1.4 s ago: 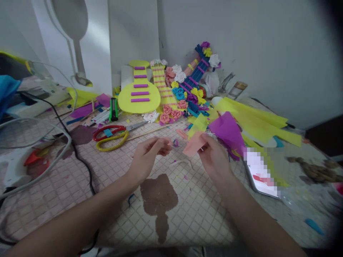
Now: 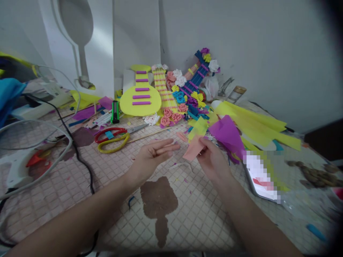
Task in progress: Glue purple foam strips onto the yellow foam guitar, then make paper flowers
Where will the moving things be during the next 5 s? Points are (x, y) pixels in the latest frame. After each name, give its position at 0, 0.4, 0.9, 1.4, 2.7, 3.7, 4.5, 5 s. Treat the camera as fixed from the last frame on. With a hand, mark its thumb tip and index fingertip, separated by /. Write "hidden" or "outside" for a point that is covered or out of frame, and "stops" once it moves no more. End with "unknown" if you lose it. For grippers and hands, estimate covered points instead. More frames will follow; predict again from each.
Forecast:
pink crepe paper piece: (193, 149) (193, 149) (193, 150) (189, 149) (177, 166) (172, 166) stops
left hand: (174, 154)/(175, 140) (173, 151)/(176, 142) (167, 143)/(175, 144) (184, 165)/(182, 155) (176, 157)/(170, 169) (177, 158)/(174, 171) (180, 161)/(177, 179) (180, 162)/(176, 179)
right hand: (201, 138)/(202, 139) (201, 138)/(202, 138) (200, 138)/(201, 139) (198, 139)/(198, 140) (181, 152)/(182, 152) (179, 154)/(176, 154) stops

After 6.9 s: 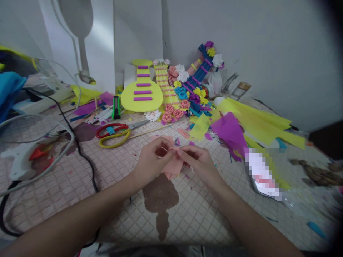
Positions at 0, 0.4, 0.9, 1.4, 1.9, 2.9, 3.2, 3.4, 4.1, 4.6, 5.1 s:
left hand: (175, 150)/(171, 151) (175, 152)/(176, 152) (178, 152)/(174, 152) (178, 152)/(173, 151) (178, 152)/(177, 154) (179, 153)/(179, 159) (180, 154)/(179, 160) (180, 154)/(179, 161) (180, 156)/(179, 160) (177, 158)/(177, 163) (177, 159)/(172, 167)

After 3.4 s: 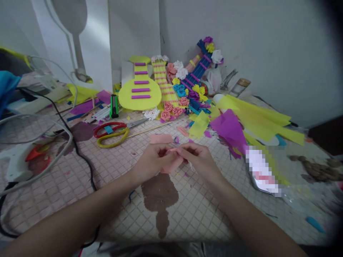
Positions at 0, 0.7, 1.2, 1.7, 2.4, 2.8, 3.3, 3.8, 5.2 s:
pink crepe paper piece: (173, 162) (173, 161) (172, 164) (173, 164) (173, 164) (176, 147) (175, 149) (173, 141) (147, 166)
left hand: (179, 152)/(178, 159) (179, 155)/(178, 158) (176, 156)/(176, 161) (176, 157)/(171, 165) (176, 157)/(175, 163) (177, 150)/(175, 155) (172, 143)/(174, 148) (164, 136)/(165, 128) (140, 171)/(146, 173)
right hand: (178, 149)/(176, 152) (178, 151)/(175, 152) (177, 153)/(176, 153) (175, 154)/(173, 154) (177, 152)/(176, 155) (188, 141)/(188, 144) (185, 144)/(183, 144) (187, 146)/(185, 143) (184, 157)/(184, 160)

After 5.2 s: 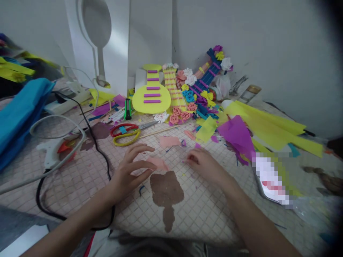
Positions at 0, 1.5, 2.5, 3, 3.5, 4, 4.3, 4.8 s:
left hand: (151, 168)/(156, 170) (154, 174)/(158, 172) (155, 172)/(157, 172) (155, 171)/(155, 173) stops
right hand: (191, 159)/(190, 162) (173, 171)/(170, 171) (173, 170)/(172, 171) stops

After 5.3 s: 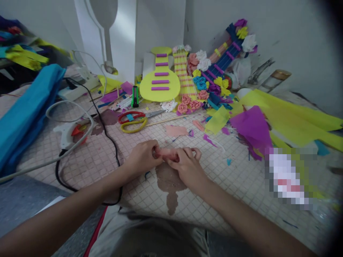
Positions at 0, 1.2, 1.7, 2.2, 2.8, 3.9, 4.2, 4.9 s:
pink crepe paper piece: (168, 153) (168, 158) (168, 163) (169, 171) (168, 172) (182, 149) (175, 157) (176, 157)
left hand: (158, 157)/(156, 156) (156, 153)/(155, 150) (148, 153)/(151, 148) (151, 154)/(152, 150) (158, 155)/(159, 153) (185, 146)/(185, 150) (172, 149)/(174, 146) (168, 162)/(167, 162)
right hand: (173, 163)/(164, 160) (181, 150)/(175, 147) (163, 154)/(161, 155) (159, 165)/(162, 164) (161, 167)/(162, 166) (191, 149)/(188, 147) (188, 155)/(184, 156) (187, 158)/(185, 159)

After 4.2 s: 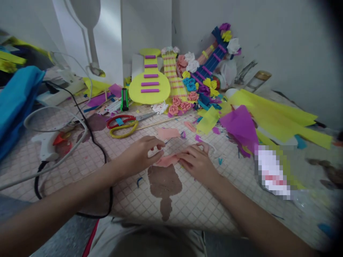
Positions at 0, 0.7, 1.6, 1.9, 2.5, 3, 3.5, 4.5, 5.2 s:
left hand: (164, 153)/(166, 150) (160, 166)/(160, 167) (161, 165)/(160, 166) (161, 165)/(160, 166) (160, 164)/(160, 165) (163, 163)/(160, 166) (160, 162)/(158, 165) (159, 163)/(157, 164) (158, 163)/(156, 162)
right hand: (180, 157)/(177, 158) (179, 161)/(177, 162) (179, 163)/(178, 164) (179, 163)/(178, 165) (179, 162)/(179, 165) (177, 161)/(179, 165) (177, 161)/(179, 165) (176, 161)/(179, 165) (176, 165)/(164, 166)

